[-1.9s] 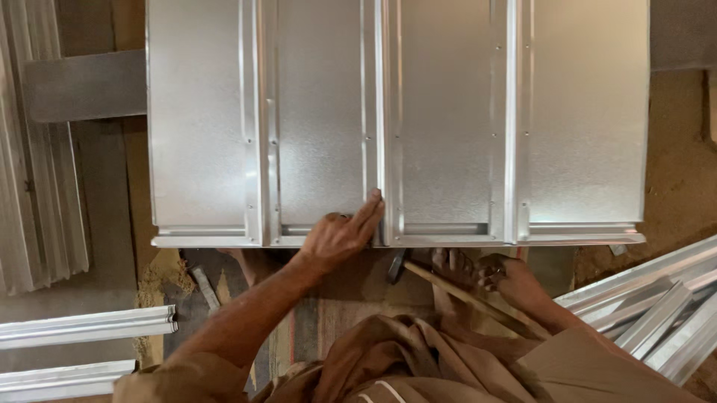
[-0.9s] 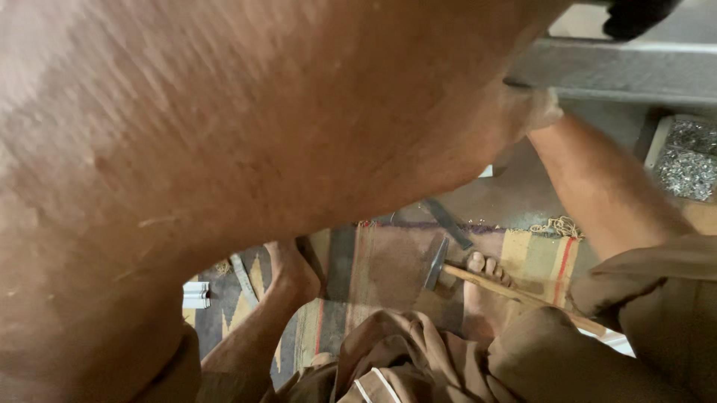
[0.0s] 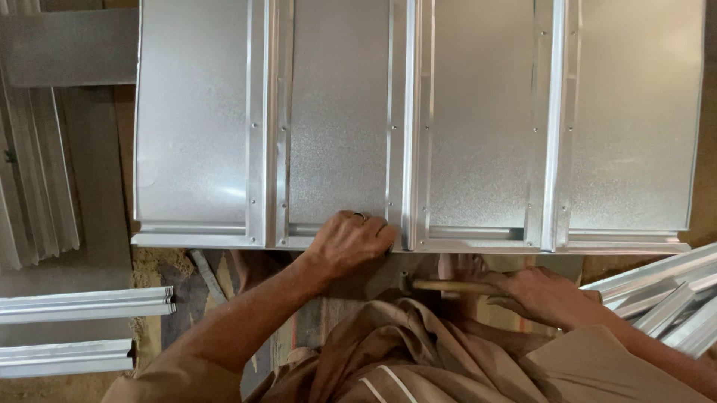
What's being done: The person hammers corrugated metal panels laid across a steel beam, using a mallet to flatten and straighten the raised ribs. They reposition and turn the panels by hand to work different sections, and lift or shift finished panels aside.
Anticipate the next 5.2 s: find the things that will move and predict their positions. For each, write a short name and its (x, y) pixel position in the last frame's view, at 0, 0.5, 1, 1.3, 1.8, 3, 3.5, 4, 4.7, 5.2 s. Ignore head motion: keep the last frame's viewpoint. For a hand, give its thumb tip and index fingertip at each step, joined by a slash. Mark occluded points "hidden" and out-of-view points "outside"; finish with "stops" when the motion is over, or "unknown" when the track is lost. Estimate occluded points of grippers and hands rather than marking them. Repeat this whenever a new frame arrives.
ribbed galvanized metal panel: (414, 95) (421, 112) (421, 112) (421, 112) (421, 112) (425, 83) (586, 60) (443, 99) (431, 104) (430, 108)
wooden-handled hammer: (470, 288) (520, 112) (496, 64) (549, 67) (707, 77) (465, 280) (465, 280) (478, 283) (467, 58) (527, 12)
short dark steel punch: (435, 52) (383, 76) (409, 26) (436, 38) (391, 22) (426, 231) (623, 10) (444, 209) (398, 260) (396, 20)
left hand: (371, 221)/(372, 226) (390, 68)/(391, 76) (424, 32)/(423, 21) (446, 47)/(440, 30) (390, 19)/(397, 13) (381, 217)/(389, 215) (391, 98)/(394, 110) (386, 257)/(392, 249) (402, 256)/(394, 243) (404, 28)/(403, 16)
right hand: (495, 302)/(493, 286) (549, 180)/(558, 177) (527, 126)/(537, 131) (670, 102)/(638, 124) (662, 103)/(627, 114) (539, 188)/(531, 183) (418, 61)/(420, 49) (507, 304)/(507, 290) (496, 108)/(511, 110) (543, 71)/(552, 84)

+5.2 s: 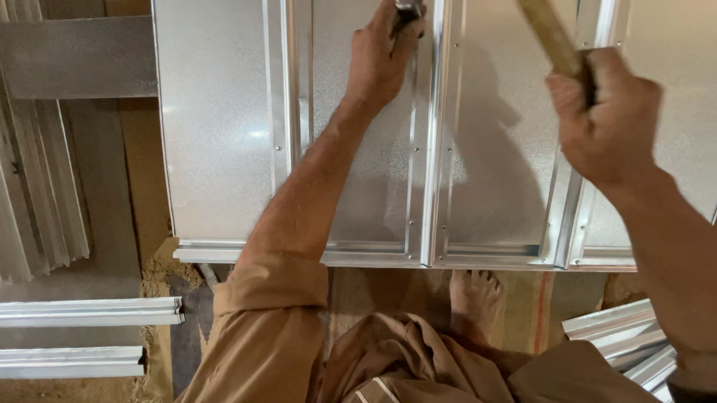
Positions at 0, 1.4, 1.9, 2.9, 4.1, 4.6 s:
ribbed galvanized metal panel: (437, 106) (449, 73) (512, 74) (492, 103) (484, 103) (484, 103)
wooden-handled hammer: (549, 34) (453, 290) (453, 290) (462, 270) (457, 65) (656, 59)
short dark steel punch: (407, 13) hidden hidden hidden (370, 20) (403, 32)
left hand: (414, 22)/(414, 9) (294, 217)/(304, 181) (360, 216)/(379, 199) (374, 240)/(380, 235) (375, 20)/(375, 18) (415, 41)/(406, 22)
right hand: (556, 79)/(563, 91) (463, 260)/(471, 263) (495, 211)/(493, 204) (490, 282)/(489, 266) (506, 101)/(521, 102) (583, 105)/(603, 105)

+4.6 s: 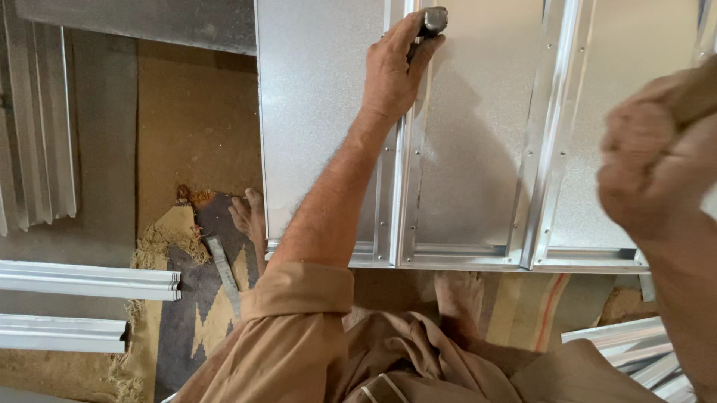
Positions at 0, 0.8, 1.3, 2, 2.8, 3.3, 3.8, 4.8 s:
ribbed galvanized metal panel: (538, 112) (538, 112) (538, 93) (641, 146) (525, 110) (526, 114) (540, 91) (540, 91)
wooden-handled hammer: (695, 90) (486, 259) (470, 270) (470, 270) (466, 263) (482, 194) (463, 35) hidden
short dark steel punch: (429, 28) (394, 65) (423, 74) (588, 132) hidden hidden (357, 132) (409, 21)
left hand: (440, 39)/(434, 18) (423, 74)/(406, 75) (362, 216)/(363, 213) (481, 107)/(518, 92) (381, 233)/(380, 227) (372, 232)/(372, 226) (365, 117)/(367, 134) (414, 34)/(411, 18)
right hand: (593, 127)/(611, 131) (515, 277)/(529, 273) (501, 238)/(507, 243) (451, 81)/(456, 81) (486, 275)/(490, 267) (510, 223)/(514, 209) (483, 89)/(493, 87) (685, 120)/(663, 123)

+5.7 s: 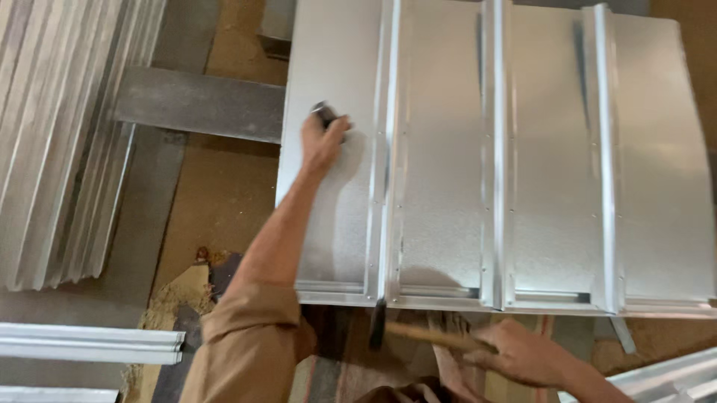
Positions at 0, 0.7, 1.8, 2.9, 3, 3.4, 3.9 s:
ribbed galvanized metal panel: (495, 157) (390, 135) hidden (556, 112) (543, 115) (465, 92) (371, 70)
wooden-handled hammer: (437, 337) (471, 339) stops
short dark steel punch: (328, 119) hidden hidden (280, 101) (275, 95) (150, 133) hidden
left hand: (340, 118)/(337, 128) (261, 161)/(254, 172) unknown
right hand: (471, 348)/(485, 360) (488, 234)/(477, 233) (415, 242)/(418, 239) (599, 288)/(575, 290) (595, 280)/(583, 288) (548, 257)/(542, 261) (542, 255)/(542, 247)

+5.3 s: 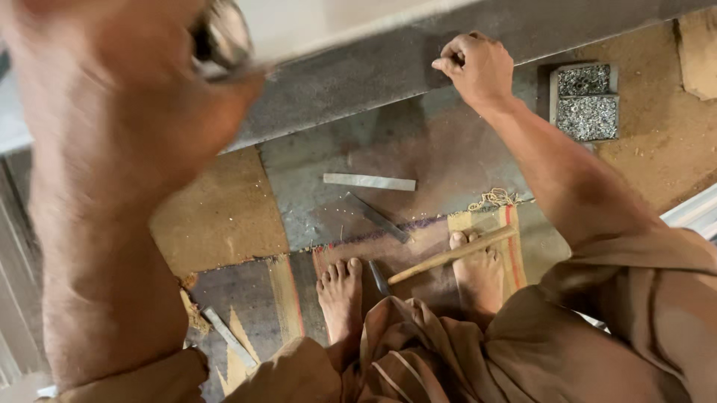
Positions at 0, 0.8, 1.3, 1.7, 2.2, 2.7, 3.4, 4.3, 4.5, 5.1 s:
ribbed galvanized metal panel: (314, 22) (301, 97) (299, 78) (299, 78) (299, 78) (299, 78) (319, 61) (312, 69) (321, 73) (312, 68)
wooden-handled hammer: (443, 260) (462, 211) (518, 74) (701, 51) (706, 104) (476, 262) (460, 245) (472, 252) (467, 217) (529, 30)
short dark steel punch: (220, 39) (395, 30) (444, 28) (458, 65) (432, 31) (401, 151) (348, 147) hidden hidden (412, 39)
left hand: (240, 61)/(238, 28) (369, 211)/(376, 188) (443, 16)/(446, 21) (467, 80)/(464, 68) (432, 15)/(435, 22) (417, 175)/(404, 150) (339, 127)/(349, 124) (370, 186)/(383, 172) (373, 189)/(386, 172) (420, 61)/(415, 48)
right hand: (439, 63)/(449, 56) (491, 242)/(495, 236) (535, 129)/(546, 122) (669, 128)/(654, 133) (680, 120)/(648, 118) (503, 267)/(507, 275) (442, 144)/(444, 139) (501, 268)/(513, 254) (504, 230)/(513, 220) (561, 96)/(569, 110)

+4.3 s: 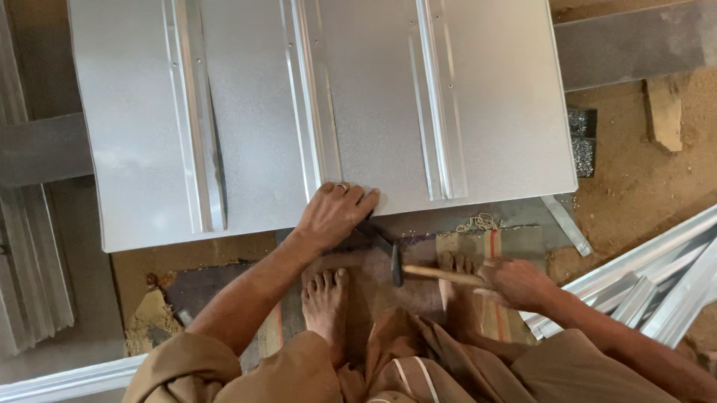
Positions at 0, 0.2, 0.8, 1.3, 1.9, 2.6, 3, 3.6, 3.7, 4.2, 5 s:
ribbed galvanized metal panel: (314, 84) (322, 88) (314, 82) (314, 82) (314, 82) (342, 72) (389, 40) (365, 87) (365, 88) (365, 96) (350, 85)
wooden-handled hammer: (450, 276) (448, 241) (522, 72) (513, 98) (461, 233) (467, 270) (467, 270) (480, 265) (480, 262) (390, 116) (388, 112)
short dark steel punch: hidden hidden (410, 68) (413, 83) (367, 108) (358, 98) (342, 80) (364, 157) (366, 165) (374, 191) (358, 106)
left hand: (357, 203)/(371, 190) (359, 206)/(373, 190) (416, 89)/(412, 77) (418, 88)/(415, 83) (393, 113)/(374, 126) (344, 179)/(366, 159) (299, 53)/(322, 6) (352, 188)/(373, 163) (349, 187)/(370, 162) (386, 197)/(368, 178) (366, 106)/(359, 92)
right hand: (476, 294)/(488, 282) (481, 257)/(490, 249) (542, 136)/(549, 150) (531, 164)/(533, 174) (494, 269)/(498, 264) (483, 238)/(489, 241) (378, 90)/(388, 86) (493, 282)/(497, 264) (492, 274)/(495, 259) (428, 133)/(435, 123) (430, 138)/(439, 137)

